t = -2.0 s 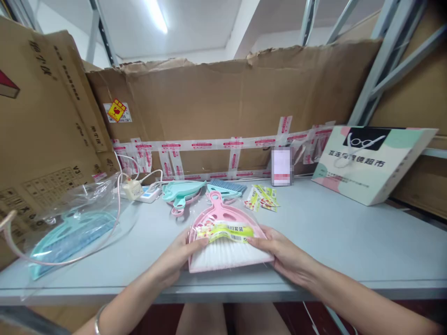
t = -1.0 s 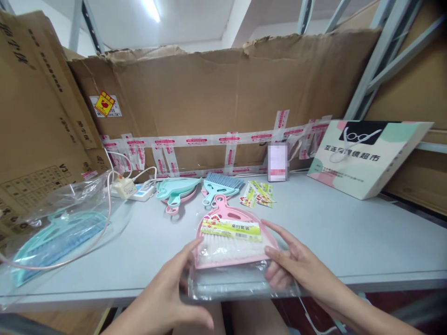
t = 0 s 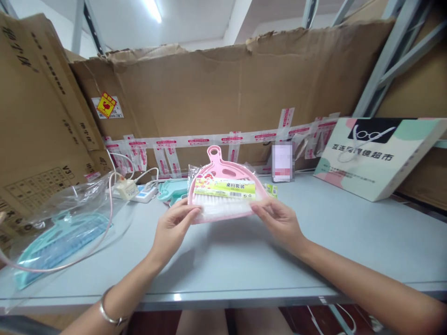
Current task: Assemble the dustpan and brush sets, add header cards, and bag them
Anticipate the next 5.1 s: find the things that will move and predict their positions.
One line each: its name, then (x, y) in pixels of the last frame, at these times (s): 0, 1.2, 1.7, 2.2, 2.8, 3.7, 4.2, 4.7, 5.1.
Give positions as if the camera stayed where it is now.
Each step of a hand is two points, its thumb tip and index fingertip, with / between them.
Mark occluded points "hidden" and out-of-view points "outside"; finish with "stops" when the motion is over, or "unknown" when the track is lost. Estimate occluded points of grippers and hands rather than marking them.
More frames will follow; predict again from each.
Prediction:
bagged pink dustpan and brush set: (225, 190) hidden hidden (332, 196) stops
teal dustpan: (172, 191) (172, 191) (181, 186) (203, 176) (224, 177) (208, 191) (212, 191) (204, 187) (209, 206)
teal brush with blue bristles: (223, 188) (223, 188) (223, 188) (223, 188) hidden hidden hidden (258, 151) (220, 191)
left hand: (199, 211)/(200, 208) (204, 207)/(204, 204) (179, 196)/(178, 191) (172, 189)/(178, 183) (194, 177)/(184, 163) (190, 190)/(191, 181) (192, 191)/(195, 181) (186, 188)/(186, 176) (197, 191)/(201, 190)

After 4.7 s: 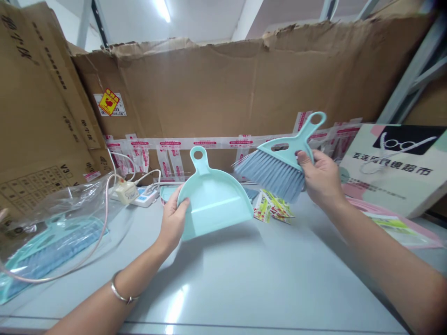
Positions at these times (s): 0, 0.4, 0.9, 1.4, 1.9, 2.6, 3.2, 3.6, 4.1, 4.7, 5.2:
teal dustpan: (213, 201) (217, 224) (233, 224) (230, 221) (228, 228) (228, 225) (238, 204) (236, 203) (229, 205) (227, 207) (221, 196)
teal brush with blue bristles: (281, 160) (233, 211) (231, 216) (228, 214) (226, 220) (226, 217) (237, 198) (235, 197) (228, 201) (227, 204) (221, 193)
yellow-green header card: hidden hidden hidden hidden hidden hidden hidden hidden hidden (279, 198) (256, 187)
left hand: (190, 197)/(190, 182) (202, 200)/(206, 198) (220, 208)/(216, 198) (219, 201)/(217, 195) (224, 195)/(222, 202) (221, 195)/(224, 198) (214, 211)/(221, 206) (207, 215)/(212, 197) (217, 197)/(215, 196) (217, 197)/(216, 199) (211, 190)/(212, 190)
right hand: (295, 152)/(289, 154) (244, 192)/(242, 190) (236, 192)/(239, 191) (242, 196)/(237, 198) (237, 206)/(229, 199) (238, 204)/(233, 198) (251, 192)/(247, 189) (253, 191)/(246, 188) (252, 188)/(242, 186) (276, 208)/(285, 203) (263, 183)/(254, 185)

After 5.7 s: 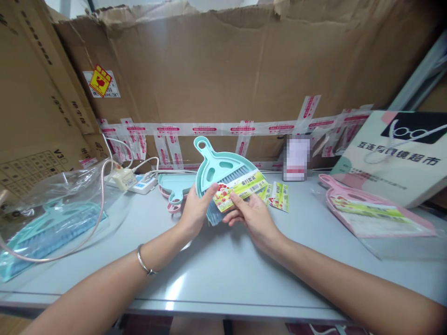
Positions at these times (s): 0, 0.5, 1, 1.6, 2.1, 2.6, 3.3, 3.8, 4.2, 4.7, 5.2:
teal dustpan: (223, 181) (226, 173) (242, 189) (258, 173) (269, 193) (266, 213) (260, 216) (253, 207) (252, 206) (259, 201) (242, 202)
teal brush with blue bristles: (225, 177) (225, 170) (239, 185) (255, 169) (268, 190) (265, 209) (258, 211) (252, 200) (250, 199) (256, 195) (242, 198)
yellow-green header card: (240, 189) (233, 178) (245, 196) (268, 179) (283, 192) (279, 209) (273, 213) (269, 209) (263, 212) (269, 208) (249, 210)
clear plastic bag: (64, 189) (64, 189) (64, 189) (145, 147) (201, 208) (198, 195) (186, 180) (203, 170) (217, 172) (218, 167) (232, 184)
left hand: (218, 184)/(215, 178) (218, 183)/(212, 174) (126, 150)/(128, 149) (121, 177)/(136, 169) (168, 189)/(175, 183) (198, 207)/(199, 207) (192, 191)/(192, 197) (211, 196)/(213, 201) (217, 207)/(229, 213) (201, 181)/(207, 183) (232, 212)/(230, 201)
right hand: (226, 192)/(233, 196) (242, 190)/(241, 195) (242, 191)/(241, 184) (261, 174)/(262, 167) (276, 190)/(274, 183) (272, 202)/(266, 199) (267, 206)/(259, 200) (260, 203)/(254, 199) (260, 204)/(254, 199) (265, 200)/(262, 191) (268, 196)/(261, 198)

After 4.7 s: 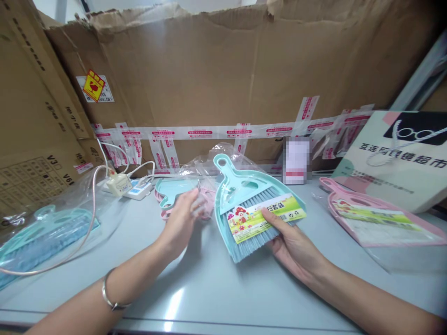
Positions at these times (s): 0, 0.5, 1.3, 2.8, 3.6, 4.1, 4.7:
teal dustpan: (255, 208) (237, 210) (236, 217) (234, 199) (242, 188) (236, 195) (233, 216)
teal brush with blue bristles: (252, 202) (236, 206) (234, 212) (234, 199) (241, 185) (234, 192) (231, 211)
yellow-green header card: (265, 217) (243, 219) (238, 223) (236, 198) (244, 200) (238, 207) (236, 227)
clear plastic bag: (208, 175) (225, 193) (232, 209) (234, 207) (242, 191) (237, 200) (234, 225)
left hand: (194, 189)/(201, 189) (226, 222)/(224, 209) (212, 212)/(214, 212) (207, 244)/(206, 185) (215, 218)/(211, 220) (218, 219)/(209, 194) (209, 208)/(210, 186)
right hand: (261, 208)/(258, 197) (265, 203)/(258, 205) (269, 222)/(250, 203) (263, 206)/(273, 230) (266, 213)/(269, 203) (260, 213)/(278, 181) (259, 215)/(250, 201)

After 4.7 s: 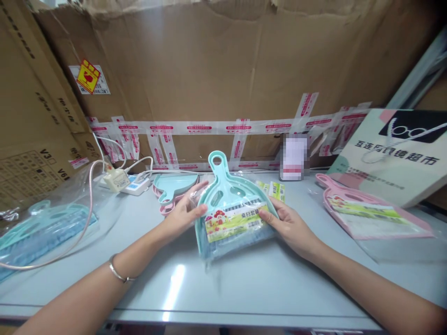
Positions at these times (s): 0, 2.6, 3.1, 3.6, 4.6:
teal dustpan: (233, 210) (367, 210) stops
teal brush with blue bristles: (231, 205) (365, 206) stops
yellow-green header card: (236, 221) (383, 215) stops
clear plastic bag: (234, 219) (369, 219) stops
teal dustpan: (175, 183) (175, 183) (175, 183) (175, 184) (218, 229)
left hand: (209, 203)/(209, 181) (61, 189)/(53, 194) (69, 178)/(54, 161) (167, 200)/(166, 200) (158, 191)/(166, 194)
right hand: (258, 209)/(249, 196) (274, 191)/(268, 186) (266, 196)/(262, 194) (259, 207)/(253, 199) (208, 201)/(196, 189)

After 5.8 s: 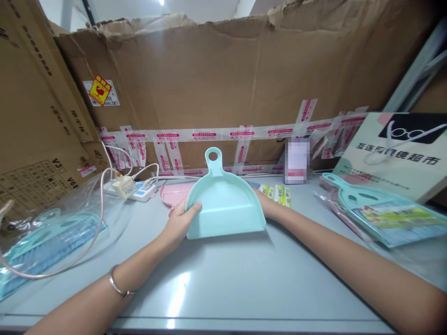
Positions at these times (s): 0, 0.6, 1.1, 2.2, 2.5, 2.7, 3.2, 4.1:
teal dustpan: (223, 205) (219, 203) (216, 219) (235, 228) (235, 228) (235, 228) (237, 230) (226, 217)
teal brush with blue bristles: hidden (290, 142) (237, 204) (232, 217) (233, 218) (232, 218) (235, 221) (225, 208)
left hand: (202, 201)/(203, 200) (201, 203)/(202, 194) (205, 202)/(208, 194) (220, 212)/(221, 205) (219, 212)/(221, 205) (219, 212)/(221, 205) (223, 215)/(225, 206) (210, 204)/(210, 206)

